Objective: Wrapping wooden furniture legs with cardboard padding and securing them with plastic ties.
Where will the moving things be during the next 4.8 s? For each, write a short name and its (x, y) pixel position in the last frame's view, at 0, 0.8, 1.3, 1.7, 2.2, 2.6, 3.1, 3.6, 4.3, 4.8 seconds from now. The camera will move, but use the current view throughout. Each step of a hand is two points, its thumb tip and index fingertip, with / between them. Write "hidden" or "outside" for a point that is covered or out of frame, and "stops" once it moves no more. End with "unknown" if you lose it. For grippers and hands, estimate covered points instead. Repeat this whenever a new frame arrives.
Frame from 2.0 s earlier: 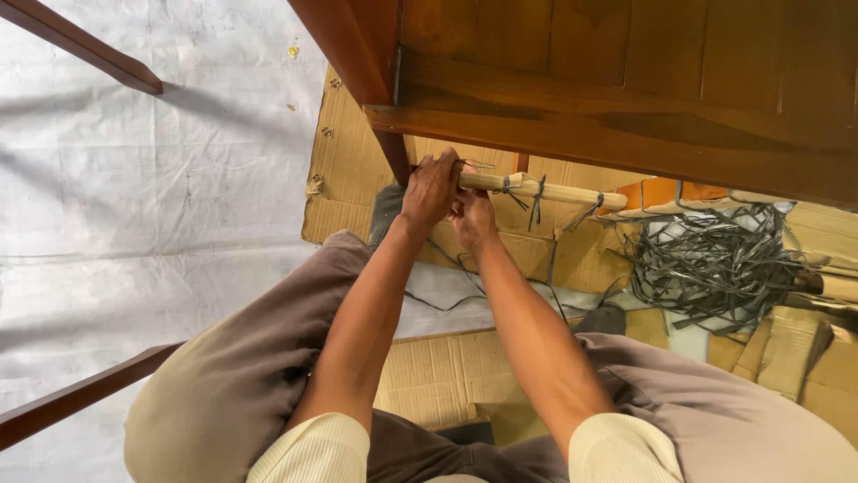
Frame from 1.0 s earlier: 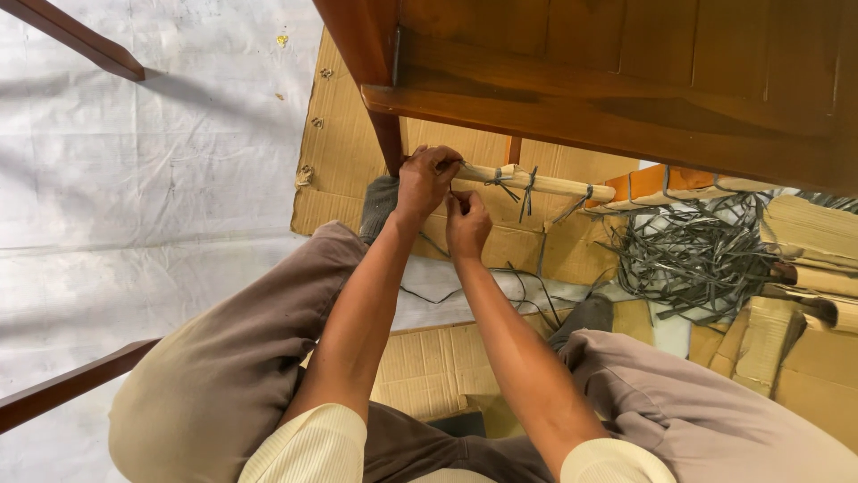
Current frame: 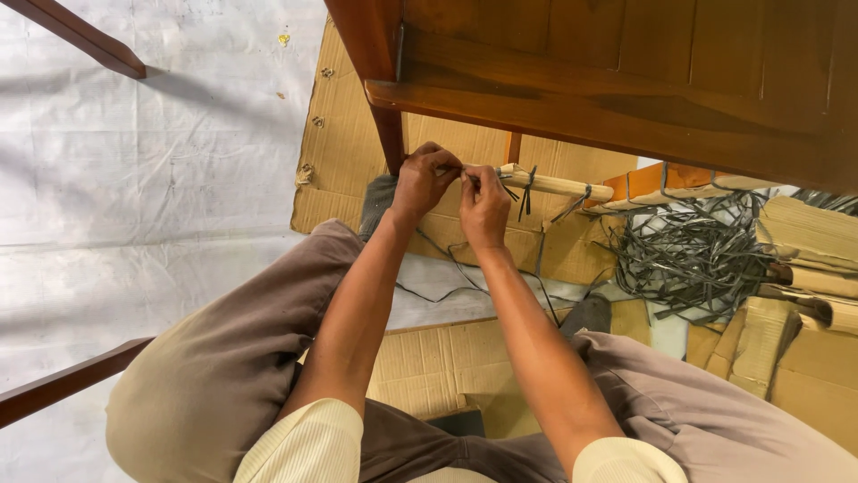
left hand: (458, 169)/(457, 164) (452, 164)/(454, 158) (445, 155)/(450, 153) (456, 163)/(450, 158) (448, 151)/(440, 151) (448, 146)/(438, 147) (449, 151)/(441, 153) (453, 152)/(447, 152) (447, 165)/(450, 158) (447, 167)/(448, 158)
right hand: (463, 173)/(470, 172) (460, 167)/(463, 166) (461, 173)/(458, 174) (465, 170)/(461, 168) (459, 180)/(457, 183) (454, 184)/(455, 187) (467, 173)/(465, 172) (455, 170)/(457, 165) (460, 166)/(460, 165) (463, 164)/(470, 166)

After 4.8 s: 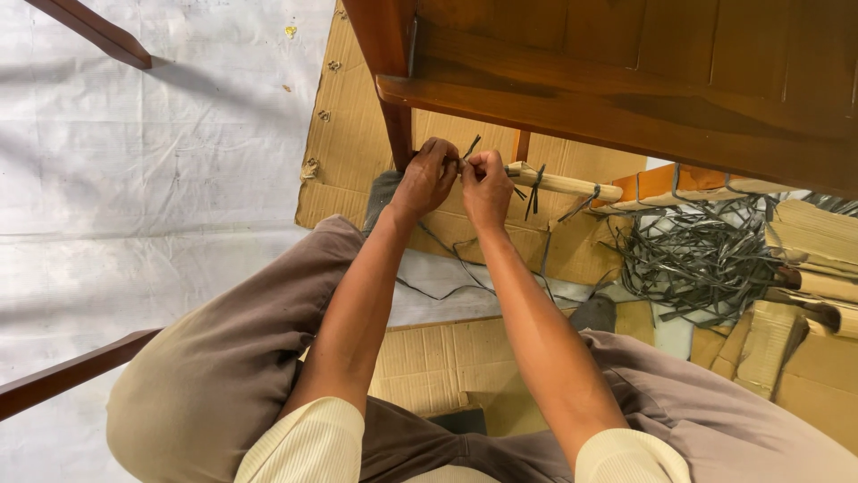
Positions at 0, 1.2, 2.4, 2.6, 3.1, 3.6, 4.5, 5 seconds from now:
black plastic tie: (466, 156) (458, 156) (455, 158) (453, 158) (452, 167) (450, 171) (468, 168) (468, 168)
left hand: (452, 163)/(452, 154) (448, 161)/(451, 153) (445, 164)/(446, 159) (445, 164)/(445, 158) (445, 161)/(444, 156) (442, 159)/(441, 155) (446, 199)/(442, 154) (457, 223)/(434, 179)
right hand: (468, 161)/(475, 163) (460, 165)/(461, 161) (456, 165)/(457, 162) (455, 165)/(457, 165) (455, 180)/(461, 180) (451, 194)/(457, 197) (500, 252)/(502, 253) (506, 258)/(509, 258)

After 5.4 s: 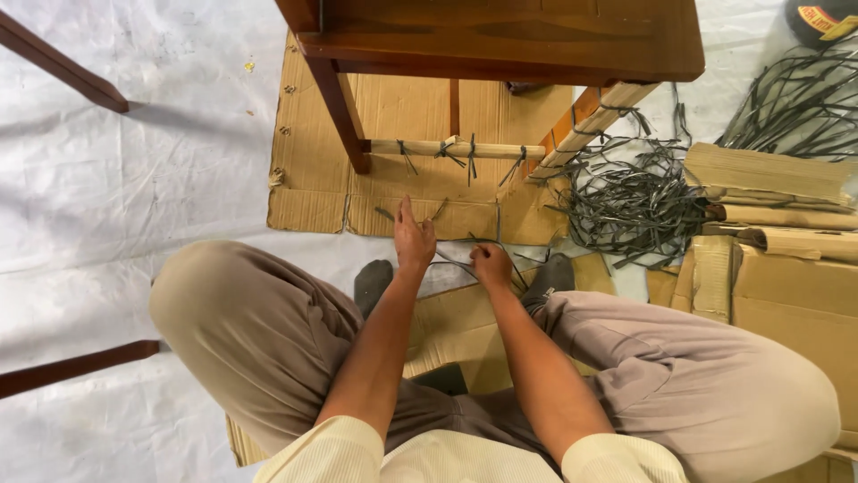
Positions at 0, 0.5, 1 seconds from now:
left hand: (427, 220)/(405, 196) (424, 194)/(416, 187) (445, 173)/(436, 147)
right hand: (476, 248)/(474, 247) (576, 195)/(571, 199) (640, 26)/(633, 58)

